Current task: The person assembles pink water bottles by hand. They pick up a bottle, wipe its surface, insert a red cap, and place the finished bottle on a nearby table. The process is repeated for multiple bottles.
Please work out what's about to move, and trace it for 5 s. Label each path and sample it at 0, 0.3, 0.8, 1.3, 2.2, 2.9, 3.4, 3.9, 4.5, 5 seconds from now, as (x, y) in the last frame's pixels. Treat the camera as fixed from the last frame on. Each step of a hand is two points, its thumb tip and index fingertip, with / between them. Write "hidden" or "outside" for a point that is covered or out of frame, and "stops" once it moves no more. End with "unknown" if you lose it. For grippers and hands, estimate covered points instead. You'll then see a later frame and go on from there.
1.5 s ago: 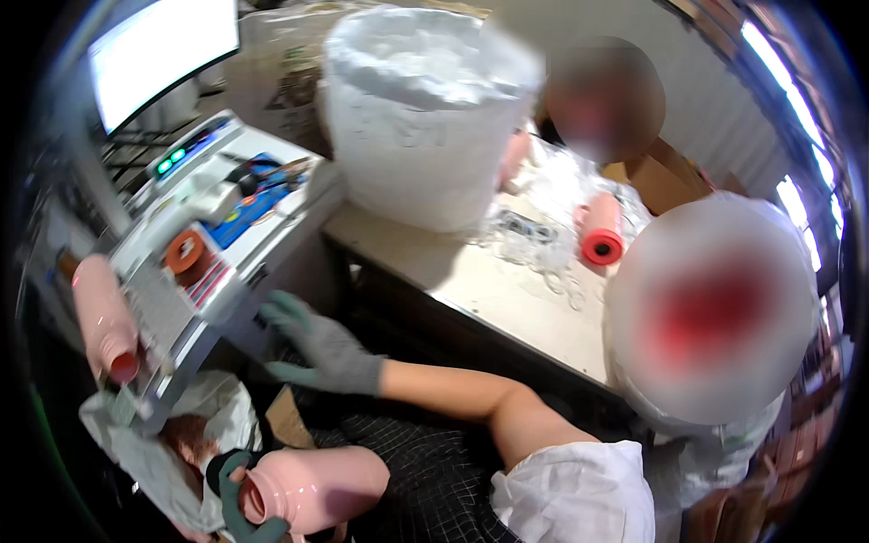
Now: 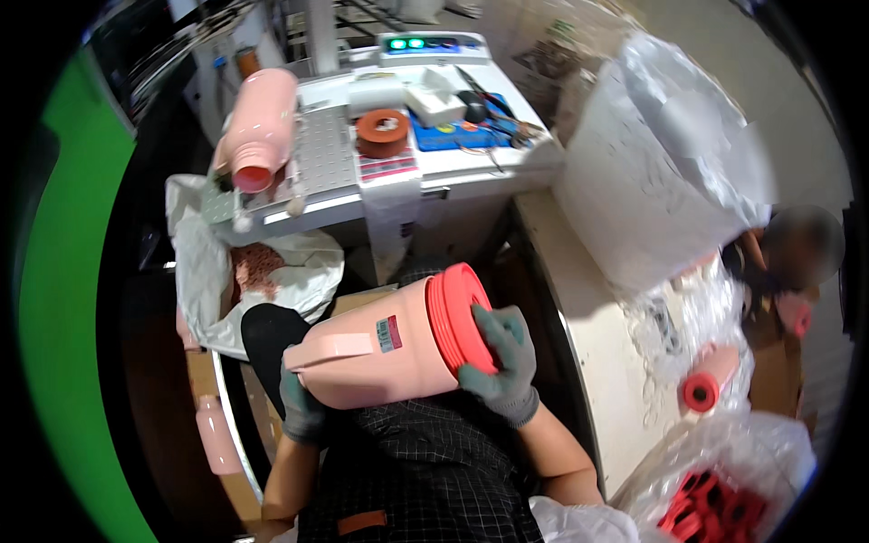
pink bottle with handle: (377, 353) (398, 368) (407, 366) hidden hidden (722, 289) stops
red screw cap: (462, 320) (475, 342) (511, 328) hidden hidden (701, 293) stops
pink bottle with handle: (217, 434) (217, 434) (217, 434) (217, 434) (196, 393) (427, 386) (368, 373) (365, 401) (357, 381) (390, 376)
left hand: (298, 359)/(314, 342) (298, 368)/(323, 355) (318, 358)/(332, 345) (376, 375)/(348, 335) (198, 432)/(196, 424) (438, 416)/(442, 355) (456, 419)/(467, 362) (412, 433)/(396, 382) (381, 409)/(370, 346) (375, 383)/(375, 323)
right hand: (456, 365)/(475, 310) (471, 391)/(477, 334) (533, 342)/(513, 325) (678, 361)/(671, 353) (381, 333)/(374, 316) (442, 411)/(443, 384) (444, 412)/(444, 402) (510, 351)/(503, 341) (443, 338)/(446, 322) (645, 345)/(645, 337)

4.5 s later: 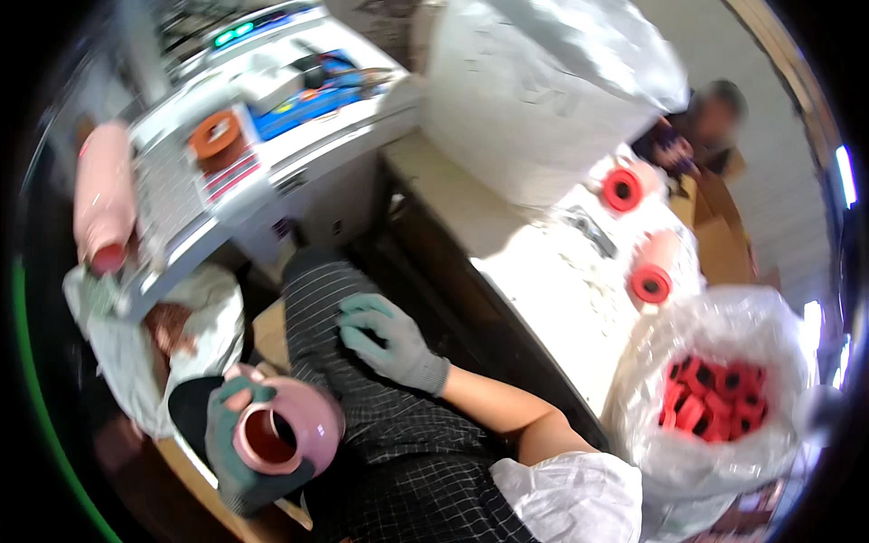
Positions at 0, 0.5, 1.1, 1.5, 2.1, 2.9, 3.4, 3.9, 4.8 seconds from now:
pink bottle with handle: (289, 426) (316, 397) (317, 400) (318, 399) (326, 417) (312, 433) (323, 431) (320, 390) (329, 390)
translucent white sealing ring: hidden hidden (582, 238) (581, 257) (304, 333) hidden hidden hidden hidden
left hand: (328, 441)/(286, 382) (312, 411)/(286, 346) (311, 399)/(285, 344) (319, 399)/(290, 344) (344, 399)/(317, 361) (291, 381)/(282, 375) (311, 385)/(304, 369) (266, 258)/(254, 249) (294, 253)/(281, 244)
right hand: (362, 334)/(358, 315) (581, 263)/(579, 255) (574, 256)/(579, 254) (576, 269)/(586, 253) (332, 384)/(322, 360) (312, 423)/(312, 392) (327, 428)/(335, 408) (403, 430)/(388, 404) (311, 258)/(303, 242)

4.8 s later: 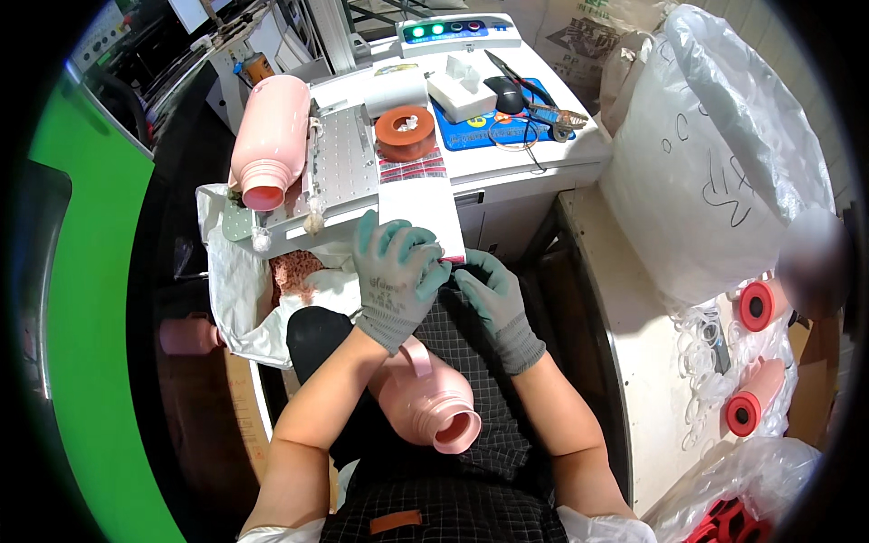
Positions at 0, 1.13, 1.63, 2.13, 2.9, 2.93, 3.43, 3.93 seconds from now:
pink bottle with handle: (424, 396) (403, 393) (379, 405) (388, 377) (397, 385) (397, 387) (385, 393) (386, 386)
small red and grey sticker: (452, 259) (356, 381) hidden hidden hidden hidden hidden hidden
left hand: (443, 266)/(434, 255) (346, 387)/(349, 383) (317, 389)/(321, 376) (331, 342)/(328, 325) (385, 340)/(381, 317) (385, 343)/(379, 317) (366, 344)/(375, 339) (367, 353)/(368, 340)
right hand: (457, 274)/(453, 257) (467, 459)/(496, 387) (457, 461)/(461, 421) (440, 463)/(432, 429) (397, 428)/(412, 356) (396, 423)/(410, 350) (382, 420)/(380, 350) (397, 447)/(402, 381)

